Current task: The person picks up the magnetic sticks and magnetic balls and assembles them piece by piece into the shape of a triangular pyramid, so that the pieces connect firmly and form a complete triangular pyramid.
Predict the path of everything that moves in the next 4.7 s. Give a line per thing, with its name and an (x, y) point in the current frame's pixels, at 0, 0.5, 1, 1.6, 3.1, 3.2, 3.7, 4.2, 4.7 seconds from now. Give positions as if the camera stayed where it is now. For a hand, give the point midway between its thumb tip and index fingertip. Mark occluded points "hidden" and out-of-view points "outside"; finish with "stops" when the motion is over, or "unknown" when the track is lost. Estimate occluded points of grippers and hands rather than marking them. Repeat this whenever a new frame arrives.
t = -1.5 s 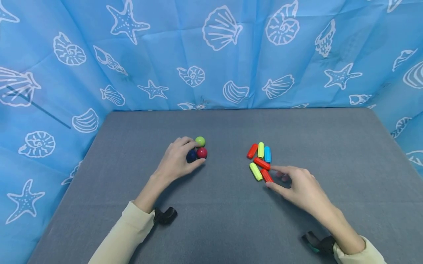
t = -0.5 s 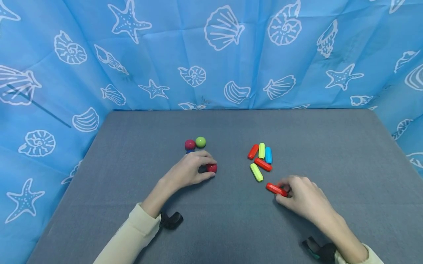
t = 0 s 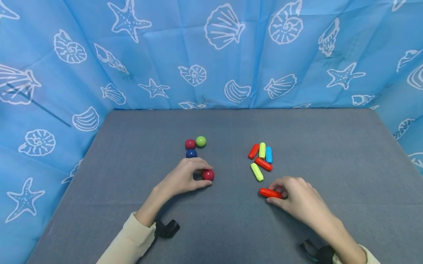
red magnetic ball: (208, 175) (210, 180) (213, 184) (210, 185) (174, 182) stops
dark blue magnetic ball: (191, 154) (191, 154) (191, 154) (191, 154) (191, 154) (191, 154) (190, 156) (201, 163) (207, 164)
red magnetic stick: (271, 194) (252, 187) (233, 186) (226, 186) (189, 179) stops
left hand: (216, 177) (217, 183) (220, 187) (219, 187) (190, 183) stops
right hand: (272, 198) (253, 190) (236, 189) (229, 188) (205, 159) (201, 157) (193, 158) (198, 164) (204, 165)

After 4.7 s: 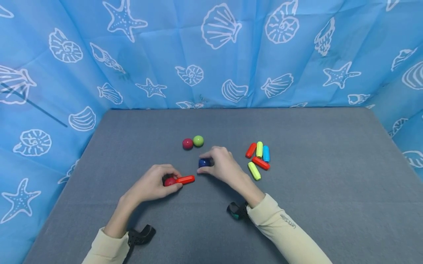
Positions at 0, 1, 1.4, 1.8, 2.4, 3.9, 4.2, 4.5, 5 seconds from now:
red magnetic ball: (171, 183) (177, 182) (176, 182) (178, 184) (179, 185) (185, 209) (189, 209) (195, 209) (210, 208)
dark blue magnetic ball: (204, 164) (209, 167) (207, 170) (206, 171) (206, 171) (188, 176) (187, 175) (186, 176) (189, 182)
red magnetic stick: (186, 180) (191, 176) (192, 176) (192, 178) (193, 178) (187, 193) (188, 192) (191, 192) (200, 195)
left hand: (185, 183) (192, 181) (192, 182) (193, 183) (194, 185) (196, 177) (194, 176) (193, 177) (197, 184)
right hand: (202, 164) (209, 169) (207, 172) (206, 172) (206, 172) (246, 167) (254, 174) (251, 174) (248, 175)

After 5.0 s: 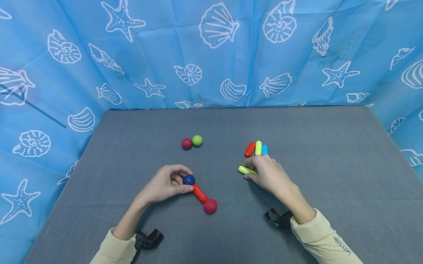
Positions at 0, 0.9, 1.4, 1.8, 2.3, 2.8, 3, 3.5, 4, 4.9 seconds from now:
red magnetic ball: (210, 206) (227, 210) (229, 209) (230, 208) (230, 209) (230, 202) (231, 198) stops
dark blue magnetic ball: (189, 180) (200, 189) stops
red magnetic stick: (200, 194) (213, 199) (215, 199) (215, 199) (215, 200) (215, 196) stops
yellow magnetic stick: (247, 171) (219, 177) (213, 183) (212, 184) (212, 185) (211, 180) stops
red magnetic stick: (259, 162) (259, 162) (259, 162) (259, 162) (259, 162) (259, 162) (259, 162) (258, 164) (253, 169) (231, 171)
left hand: (197, 183) (208, 191) (208, 194) (210, 194) (211, 194) (209, 193) (209, 193) (209, 190) (212, 187) (212, 187)
right hand: (247, 173) (221, 182) (215, 186) (214, 187) (215, 188) (238, 161) (253, 159) (258, 166) (253, 170) (233, 172)

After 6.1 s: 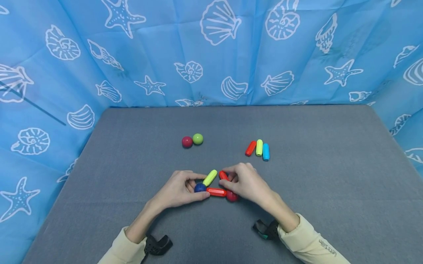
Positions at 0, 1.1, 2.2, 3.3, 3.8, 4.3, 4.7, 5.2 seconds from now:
red magnetic ball: (232, 196) (221, 196) stops
dark blue magnetic ball: (200, 189) (189, 189) (188, 189) (189, 189) (189, 188) stops
green magnetic ball: (198, 139) (198, 139) (196, 138) (206, 151) (208, 156) (210, 161) stops
red magnetic stick: (217, 192) (205, 193) stops
yellow magnetic stick: (210, 178) (199, 179) stops
red magnetic stick: (225, 177) (214, 181) stops
left hand: (212, 186) (201, 187) stops
right hand: (225, 178) (215, 159) (199, 140) (207, 152) (211, 156) (212, 162) (213, 165) (218, 171)

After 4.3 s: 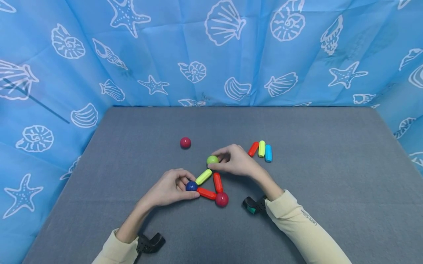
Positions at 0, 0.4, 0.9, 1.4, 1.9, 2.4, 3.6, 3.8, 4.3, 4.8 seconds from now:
light blue magnetic stick: (268, 153) (268, 153) (268, 153) (268, 153) (268, 153) (268, 153) (270, 152) (271, 154) (246, 154) (221, 173)
right hand: (214, 163) (215, 165) (220, 171) (217, 180) (219, 183) (218, 181) (272, 150) (274, 154) (250, 158) (224, 177)

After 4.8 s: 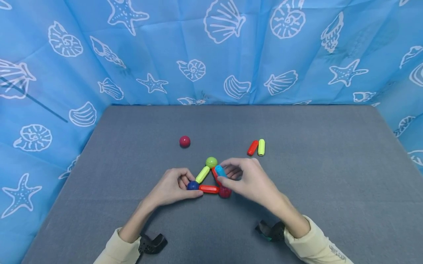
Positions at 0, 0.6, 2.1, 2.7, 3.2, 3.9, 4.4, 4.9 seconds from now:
red magnetic ball: (225, 191) (225, 191) (225, 191) (211, 204) (206, 199) (204, 194) (200, 191) (199, 189)
dark blue magnetic ball: (193, 186) (193, 186) (193, 187) (193, 175) (195, 169) (198, 162) (200, 160) (203, 157)
green magnetic ball: (211, 162) (211, 162) (211, 162) (224, 172) (224, 172) (226, 174) stops
red magnetic stick: (209, 189) (209, 189) (209, 189) (201, 188) (199, 182) (199, 176) (200, 172) (201, 169)
yellow magnetic stick: (202, 175) (202, 175) (202, 175) (208, 173) (209, 171) (211, 168) stops
red magnetic stick: (215, 175) (215, 175) (215, 175) (219, 187) (216, 185) (216, 183) stops
light blue magnetic stick: (220, 172) (218, 181) (221, 183) (210, 193) (205, 189) (203, 184) (201, 181) (199, 180)
red magnetic stick: (252, 147) (252, 147) (251, 152) (249, 152) (234, 151) (224, 164) (226, 165) (226, 168)
left hand: (202, 189) (202, 189) (201, 189) (201, 176) (201, 176) (206, 175) stops
right hand: (223, 175) (220, 184) (254, 151) (248, 153) (235, 154) (226, 167) (228, 168) (239, 162)

